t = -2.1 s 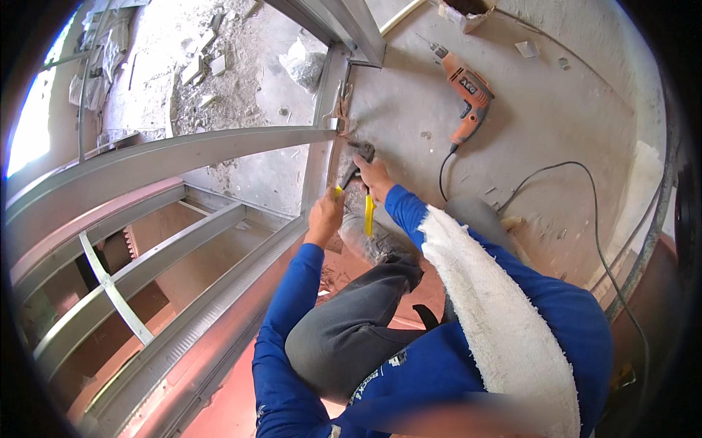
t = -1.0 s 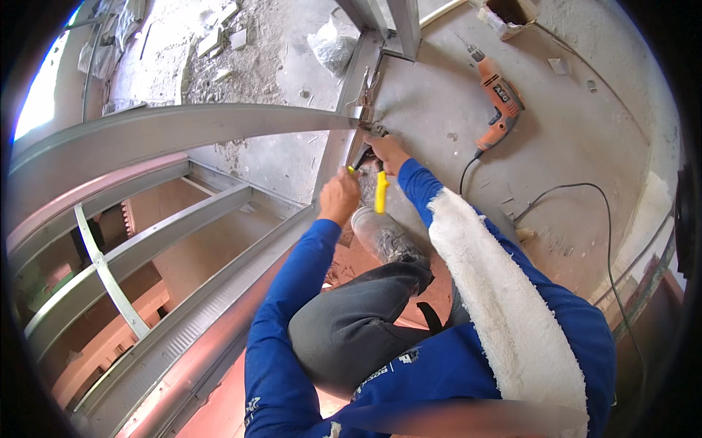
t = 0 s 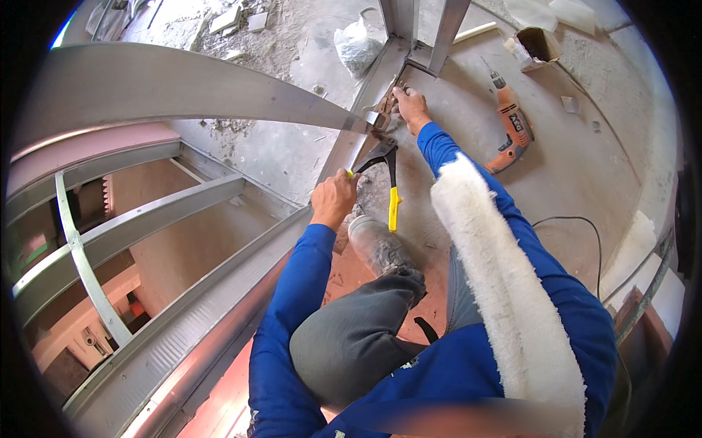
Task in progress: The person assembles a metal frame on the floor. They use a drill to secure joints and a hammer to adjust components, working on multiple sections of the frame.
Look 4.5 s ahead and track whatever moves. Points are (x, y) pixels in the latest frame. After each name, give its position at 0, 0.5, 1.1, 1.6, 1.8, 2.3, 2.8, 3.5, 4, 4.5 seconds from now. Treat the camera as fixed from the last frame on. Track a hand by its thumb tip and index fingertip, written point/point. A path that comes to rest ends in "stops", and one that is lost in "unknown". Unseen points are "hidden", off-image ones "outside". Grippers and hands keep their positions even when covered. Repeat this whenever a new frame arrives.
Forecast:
yellow-handled rivet gun: (386, 168) (388, 167) (380, 169) (379, 167) (386, 167) (378, 168) (364, 167) (380, 160) (366, 160) (389, 159)
metal locking C-clamp: (389, 104) (388, 100) (403, 93) stops
left hand: (357, 175)/(344, 183) (359, 175)/(345, 182) (349, 173)/(336, 178) (350, 168)/(335, 176) (356, 173)/(341, 180) (355, 173)/(339, 181) (356, 194)/(338, 181) (353, 173)/(337, 176) (363, 194)/(340, 175) (353, 164)/(341, 171)
right hand: (393, 88)/(393, 95) (399, 81)/(401, 90) (412, 133)/(406, 123) (404, 129)/(402, 125) (400, 138)/(398, 146) (381, 151)/(373, 166) (368, 137)/(358, 152) (380, 161)/(379, 172) (366, 137)/(359, 150) (392, 173)/(392, 171)

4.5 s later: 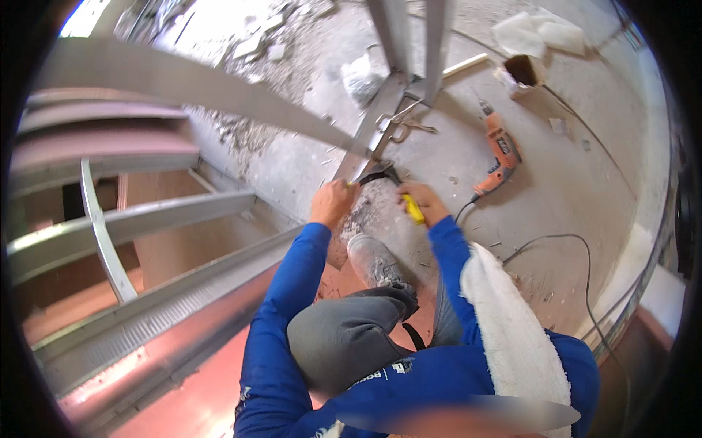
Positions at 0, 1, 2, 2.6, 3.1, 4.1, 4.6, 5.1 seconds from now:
yellow-handled rivet gun: (386, 181) (407, 200) (436, 150) (453, 143) stops
orange corded drill: (501, 147) (501, 147) (501, 147) (508, 146) (420, 234) (385, 274) (379, 270) (379, 267)
left hand: (355, 185)/(344, 191) (396, 229)/(387, 222) (385, 236)/(381, 239) (278, 320)/(276, 315) (238, 271)/(228, 259) (293, 236)/(288, 232) (292, 232)/(288, 233) (295, 227)/(290, 228)
right hand: (389, 194)/(389, 193) (394, 194)/(396, 204) (434, 168)/(449, 168) (501, 150)/(500, 155) (411, 237)/(416, 233) (386, 281)/(384, 281) (378, 273)/(376, 272) (376, 273)/(375, 271)

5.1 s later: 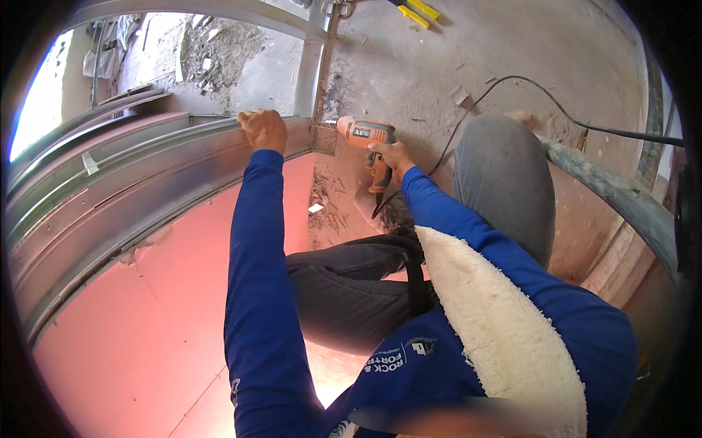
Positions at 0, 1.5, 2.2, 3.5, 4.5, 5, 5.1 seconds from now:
yellow-handled rivet gun: (410, 8) outside (347, 151) (333, 160) (335, 81) (440, 60) (440, 60)
orange corded drill: (367, 135) (403, 91) (403, 91) (403, 91) (403, 91) (407, 86) (408, 86)
left hand: (271, 120)/(268, 125) (298, 120)/(297, 123) (285, 124)/(273, 123) (290, 130)/(274, 127) (285, 117)/(281, 120) (257, 102)/(256, 108) (259, 105)/(260, 110)
right hand: (370, 146)/(371, 148) (420, 25)/outside (336, 156)/(338, 163) (324, 164)/(321, 176) (343, 111)/(360, 102) (411, 88)/(445, 90) (410, 94)/(440, 99)

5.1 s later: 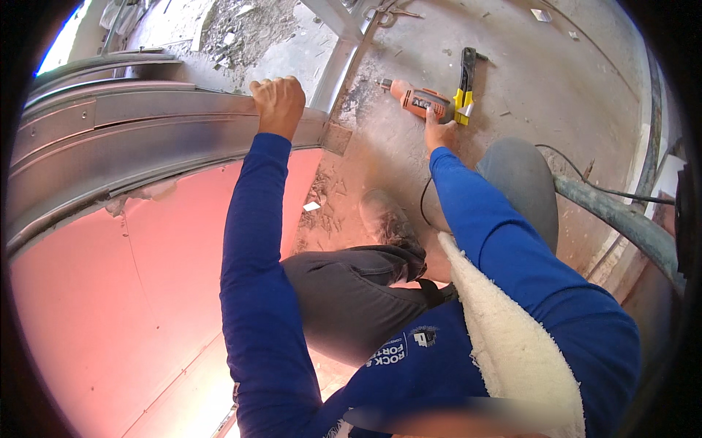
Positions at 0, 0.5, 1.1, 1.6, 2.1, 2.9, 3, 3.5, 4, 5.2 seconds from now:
orange corded drill: (426, 104) (394, 131) (382, 143) (384, 144) (384, 142) (384, 141) (380, 139) (381, 139) (431, 74) (481, 40)
left hand: (288, 85)/(287, 91) (289, 108)/(287, 110) (288, 107)/(287, 112) (289, 109)/(287, 113) (287, 109)/(286, 113) (287, 108)/(285, 114) (287, 108)/(285, 114) (291, 112)/(288, 112) (314, 104)/(301, 79) (265, 281)/(254, 264)
right hand: (427, 112)/(453, 122) (397, 147)/(393, 143) (386, 159)/(381, 157) (386, 159)/(380, 161) (383, 160)/(380, 163) (380, 161)/(378, 164) (377, 159)/(376, 163) (377, 159)/(380, 148) (410, 88)/(408, 86) (450, 48)/(445, 27)

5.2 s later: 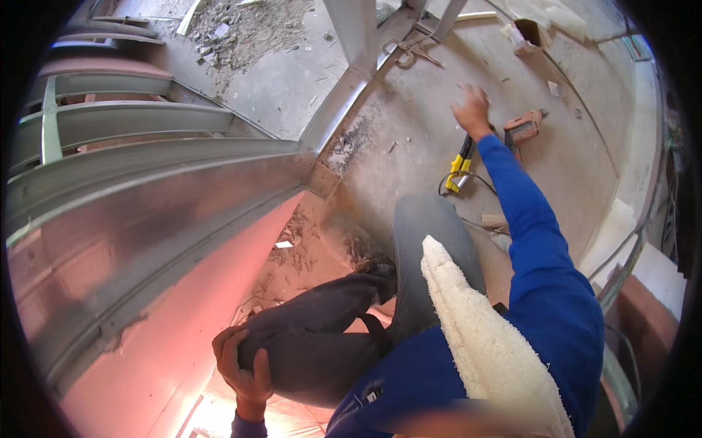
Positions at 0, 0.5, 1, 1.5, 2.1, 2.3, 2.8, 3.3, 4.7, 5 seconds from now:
metal locking C-clamp: (408, 51) (408, 73) (327, 136) (318, 143) (319, 143) (318, 144) (321, 143) stops
left hand: (261, 354)/(246, 334) (253, 329)/(238, 315) (348, 154)/(362, 155) (327, 143)/(340, 133) (323, 142)/(343, 138) (323, 141)/(341, 139) (325, 138)/(344, 142) (328, 133)/(347, 135) (379, 187)/(386, 192) (377, 192)/(385, 198)
right hand: (458, 103)/(461, 80) (423, 87)/(423, 73) (335, 134)/(333, 128) (325, 137)/(327, 132) (349, 140)/(352, 143) (344, 144)/(353, 147) (344, 145)/(356, 143) (352, 145)/(358, 141) (337, 149)/(345, 146) (342, 149)/(351, 143)

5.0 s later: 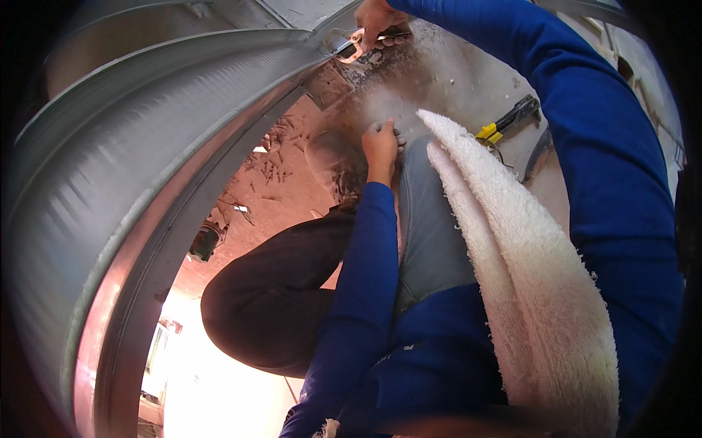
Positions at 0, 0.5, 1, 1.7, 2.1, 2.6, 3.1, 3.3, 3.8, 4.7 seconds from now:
orange corded drill: (540, 151) (540, 151) (540, 151) (563, 153) (574, 153) (562, 257) (418, 177) (407, 158) (400, 155) (396, 152)
metal locking C-clamp: (355, 46) (357, 46) (380, 51) stops
left hand: (390, 118)/(396, 128) (394, 111)/(398, 120) (385, 86)/(388, 68) unknown
right hand: (367, 56)/(379, 52) (371, 62)/(386, 54) (521, 80)/(547, 94) (533, 124)/(550, 134) (551, 127)/(558, 130) (527, 153)/(521, 135) (393, 149)/(383, 140) (385, 132)/(371, 127) (380, 133)/(362, 134) (378, 129)/(362, 136)

